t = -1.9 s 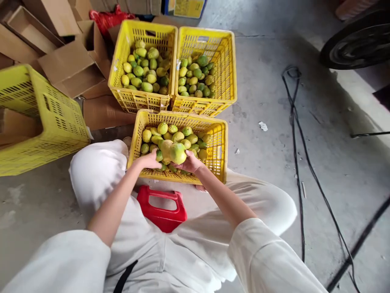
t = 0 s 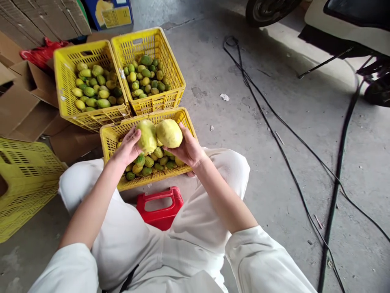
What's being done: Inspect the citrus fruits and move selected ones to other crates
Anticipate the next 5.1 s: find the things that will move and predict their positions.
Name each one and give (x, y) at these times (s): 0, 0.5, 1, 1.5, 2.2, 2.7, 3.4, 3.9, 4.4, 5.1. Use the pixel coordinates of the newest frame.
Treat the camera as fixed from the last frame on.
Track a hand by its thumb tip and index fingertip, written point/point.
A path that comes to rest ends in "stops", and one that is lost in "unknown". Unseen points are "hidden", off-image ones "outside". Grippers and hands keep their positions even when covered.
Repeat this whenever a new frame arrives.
large bumpy yellow lemon: (146, 136) (147, 137) (143, 134) (146, 137) (141, 129) (142, 135) (140, 126) (127, 131) (131, 132) (129, 133)
round yellow-green lemon: (169, 133) (167, 132) (164, 137) (164, 141) (163, 134) (163, 133) (160, 133) (163, 136) (166, 133) (172, 128)
left hand: (141, 131)/(146, 128) (139, 128)/(146, 128) (135, 126)/(143, 125) (139, 129)/(146, 125) (137, 128)/(136, 121) (132, 121)/(144, 122) (132, 123)/(137, 119) (114, 116)/(132, 118) (122, 119)/(138, 120) (122, 118)/(136, 118)
right hand: (176, 124)/(167, 124) (175, 127)/(172, 120) (172, 129)/(163, 122) (167, 130)/(165, 130) (161, 139)/(164, 124) (172, 126)/(166, 120) (169, 127)/(164, 122) (160, 135)/(164, 126) (173, 124)/(166, 123) (182, 121)/(171, 118)

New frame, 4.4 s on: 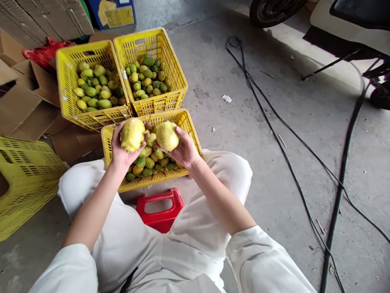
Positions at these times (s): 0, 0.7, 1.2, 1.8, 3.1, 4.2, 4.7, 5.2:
large bumpy yellow lemon: (132, 134) (130, 136) (140, 132) (138, 137) (136, 127) (142, 131) (139, 135) (131, 128)
round yellow-green lemon: (168, 136) (173, 131) (172, 129) (173, 128) (170, 127) (164, 132) (168, 133) (172, 130)
right hand: (174, 127)/(167, 126) (184, 124)/(173, 121) (183, 127)/(174, 121) (182, 126)/(174, 120) (180, 122)/(171, 118) (175, 128)/(172, 117) (172, 127)/(173, 124) (175, 122)/(173, 120)

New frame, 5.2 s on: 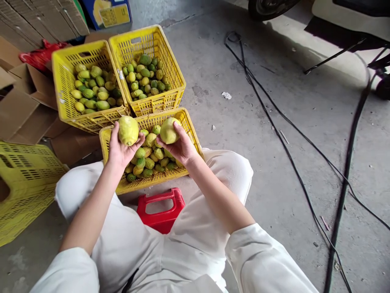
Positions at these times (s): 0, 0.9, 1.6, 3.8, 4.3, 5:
large bumpy yellow lemon: (128, 130) (144, 140) (125, 141) hidden hidden hidden
round yellow-green lemon: (171, 130) (165, 136) (152, 100) (128, 73) stops
large bumpy green-yellow lemon: hidden hidden hidden hidden (111, 145) (130, 133)
small green lemon: hidden hidden hidden hidden (155, 142) (162, 126)
left hand: (118, 121)/(129, 122) (137, 135)/(141, 129) (117, 136)/(122, 134) unknown
right hand: (172, 123)/(170, 120) (169, 129)/(166, 124) (163, 93)/(153, 96) (164, 167)/(166, 165) (157, 147)/(154, 136) (165, 122)/(161, 121)

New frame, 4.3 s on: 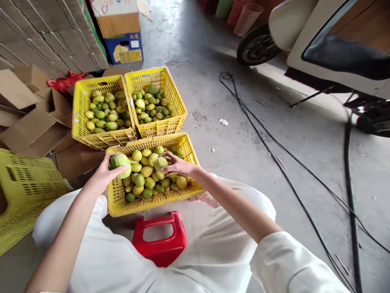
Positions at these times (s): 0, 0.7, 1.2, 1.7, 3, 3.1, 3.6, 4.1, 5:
large bumpy green-yellow lemon: (121, 165) (139, 155) (136, 149) (139, 151) (137, 149) (137, 148) (138, 149) (142, 154) (142, 150)
small green lemon: (161, 164) (168, 151) (172, 149) (175, 150) (176, 143) (175, 141) (175, 143) (175, 146) (170, 143)
left hand: (129, 165)/(121, 154) (137, 154)/(137, 149) (129, 147)/(136, 142) (131, 148)/(139, 143) (128, 146)/(135, 142) (128, 145)/(135, 142) (130, 145)/(139, 142) (139, 150)/(142, 142) (133, 147)/(140, 142)
right hand: (163, 170)/(160, 158) (172, 149)/(168, 147) (176, 142)/(170, 143) (175, 143)/(173, 142) (179, 137)/(173, 134) (180, 137)/(174, 133) (179, 139)/(176, 134) (174, 143)/(172, 139) (177, 140)/(170, 132)

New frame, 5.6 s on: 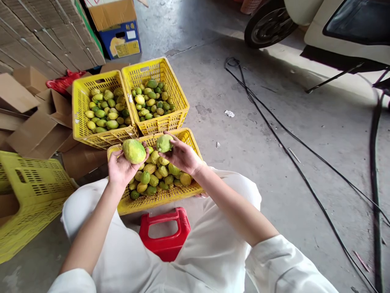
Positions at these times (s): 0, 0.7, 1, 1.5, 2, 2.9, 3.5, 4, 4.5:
small green lemon: (165, 143) (169, 143) (166, 142) (159, 148) (164, 149) (159, 149) (164, 148) (166, 153) (163, 149)
left hand: (123, 146)/(131, 142) (133, 147)/(141, 145) (129, 147)/(137, 144) (128, 144)/(136, 148) (130, 144)/(137, 145) (123, 145)/(134, 144) (128, 144)/(138, 146) (137, 147)/(142, 149) (136, 149)/(140, 147)
right hand: (170, 141)/(166, 132) (173, 144)/(169, 133) (169, 141)/(165, 140) (165, 148)/(159, 137) (169, 144)/(162, 138) (162, 147)/(160, 141) (166, 143)/(163, 138) (162, 146)/(162, 144) (164, 143)/(162, 144)

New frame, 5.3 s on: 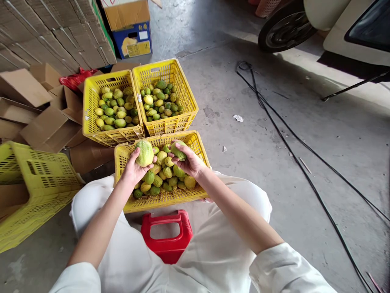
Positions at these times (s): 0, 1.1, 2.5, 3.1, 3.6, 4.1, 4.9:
large bumpy green-yellow lemon: (144, 152) (148, 151) (123, 117) hidden hidden hidden hidden
left hand: (142, 146)/(147, 145) (143, 149)/(146, 144) (96, 138)/(108, 133) (143, 153)/(141, 151) (141, 176)/(139, 171) (149, 192)/(143, 185) (151, 192)/(146, 183)
right hand: (176, 143)/(176, 142) (173, 147)/(172, 136) (186, 140)/(186, 138) (188, 146)/(186, 145) (179, 166)/(184, 164) (186, 186)/(187, 173) (164, 191)/(165, 187)

